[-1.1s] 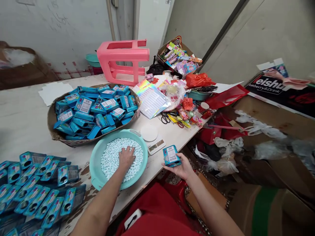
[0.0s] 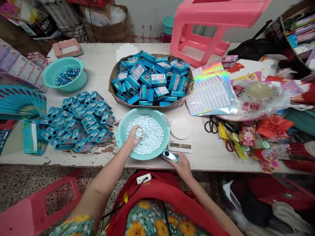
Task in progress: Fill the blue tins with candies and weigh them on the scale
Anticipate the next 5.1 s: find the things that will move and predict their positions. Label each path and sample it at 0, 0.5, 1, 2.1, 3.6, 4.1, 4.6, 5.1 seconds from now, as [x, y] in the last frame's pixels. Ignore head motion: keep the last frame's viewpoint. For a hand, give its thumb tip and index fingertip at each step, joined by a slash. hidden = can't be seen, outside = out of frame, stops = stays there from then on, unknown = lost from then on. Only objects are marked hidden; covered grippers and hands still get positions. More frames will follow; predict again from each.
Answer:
blue candy tin: [170, 157] [166, 156] [146, 137] [150, 137] [154, 135] [150, 133] stops
left hand: [140, 126]/[141, 129] [135, 127]/[136, 129] [131, 121]/[133, 126] [142, 119]/[142, 122] [141, 122]/[141, 124] [136, 114]/[137, 117] [137, 115]/[138, 117] [138, 114]/[140, 120]
right hand: [170, 159]/[174, 155] [162, 158]/[166, 152] [138, 143]/[144, 137] [145, 138]/[150, 132] [152, 137]/[155, 131] [146, 137]/[149, 130] stops

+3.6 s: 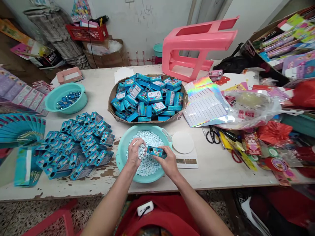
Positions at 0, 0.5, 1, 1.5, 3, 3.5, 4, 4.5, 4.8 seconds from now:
blue candy tin: [156, 152] [152, 150] [153, 151] [153, 150] [170, 149] [188, 139] stops
blue candy tin: hidden hidden hidden hidden hidden hidden [173, 147] [166, 163] [157, 155]
left hand: [143, 140]/[142, 142] [137, 133]/[138, 135] [138, 134]/[139, 136] [139, 133]/[141, 139] [148, 134]/[148, 133] [160, 108]/[163, 101] [157, 137]/[159, 136] unknown
right hand: [154, 155]/[157, 148] [148, 156]/[151, 148] [147, 155]/[151, 146] [147, 156]/[152, 147] [175, 152]/[178, 145] [193, 139]/[198, 135] [165, 158]/[174, 139] [164, 166]/[166, 158] [155, 159]/[158, 152]

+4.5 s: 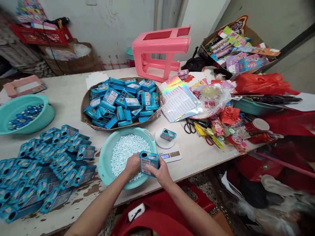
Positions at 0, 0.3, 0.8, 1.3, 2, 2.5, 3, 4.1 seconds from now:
blue candy tin: [149, 163] [140, 157] [132, 162] [132, 160] [132, 157] [142, 154] [138, 158] [136, 155]
right hand: [147, 166]/[149, 158] [138, 161]/[141, 154] [132, 165]/[131, 158] [129, 164]/[132, 155] [131, 162]/[132, 154] [140, 157]/[143, 149] [137, 162]/[137, 154] [133, 161]/[134, 152]

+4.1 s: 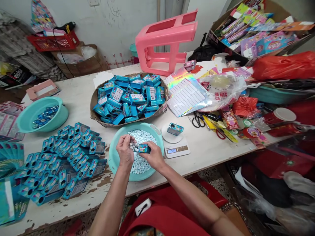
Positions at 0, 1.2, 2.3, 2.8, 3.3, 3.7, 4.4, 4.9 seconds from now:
blue candy tin: [142, 149] [148, 144] [146, 150] [155, 150] [187, 144] [197, 141] stops
left hand: [129, 136]/[131, 138] [154, 153]/[153, 152] [128, 134]/[130, 140] [131, 134]/[132, 140] [171, 107]/[170, 115] [174, 107]/[173, 113] [173, 106]/[173, 112] [171, 107]/[172, 113]
right hand: [140, 154]/[141, 145] [148, 149]/[149, 141] [144, 155]/[146, 146] [153, 155]/[156, 146] [185, 147]/[188, 140] [196, 143]/[198, 138] stops

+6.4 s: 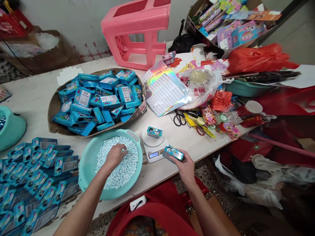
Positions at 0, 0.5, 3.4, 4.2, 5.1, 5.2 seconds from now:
blue candy tin: [155, 132] [157, 133] [71, 187] [60, 208] stops
blue candy tin: [174, 154] [175, 151] [156, 136] [124, 151] outside outside
left hand: [130, 149]/[128, 150] [160, 129]/[159, 129] [68, 191]/[68, 183] [92, 171]/[94, 163] outside outside
right hand: [172, 156]/[176, 150] [174, 154]/[178, 148] [153, 143]/[161, 132] [120, 160]/[121, 151] [93, 127]/[97, 118] [96, 118]/[97, 109]

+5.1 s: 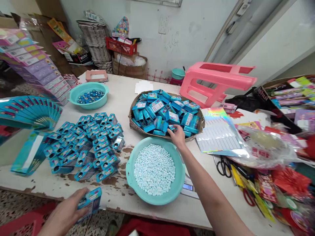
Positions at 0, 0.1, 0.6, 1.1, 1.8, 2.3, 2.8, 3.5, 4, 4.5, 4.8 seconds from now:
blue candy tin: [90, 200] [88, 198] [87, 182] [89, 180] stops
blue candy tin: hidden hidden [179, 119] [168, 169] [187, 170] [175, 172] [171, 173] [169, 170] [171, 171] [182, 166] [179, 166]
left hand: [88, 202]/[89, 192] [85, 200]/[85, 193] [91, 187]/[83, 177] [162, 167]/[168, 160] [169, 177]/[163, 171] [168, 155]/[165, 156] [167, 149]/[163, 152] [167, 149]/[165, 154] [168, 150]/[168, 153] [174, 174]/[173, 169] [162, 170]/[161, 170]
right hand: [169, 130]/[173, 125] [170, 124]/[174, 119] [178, 121]/[179, 118] [175, 160]/[171, 159] [190, 172]/[191, 168] [174, 176]/[175, 169] [169, 175]/[170, 167] [166, 173]/[168, 165] [169, 175]/[172, 166] [182, 172]/[184, 163] [178, 171]/[180, 163]

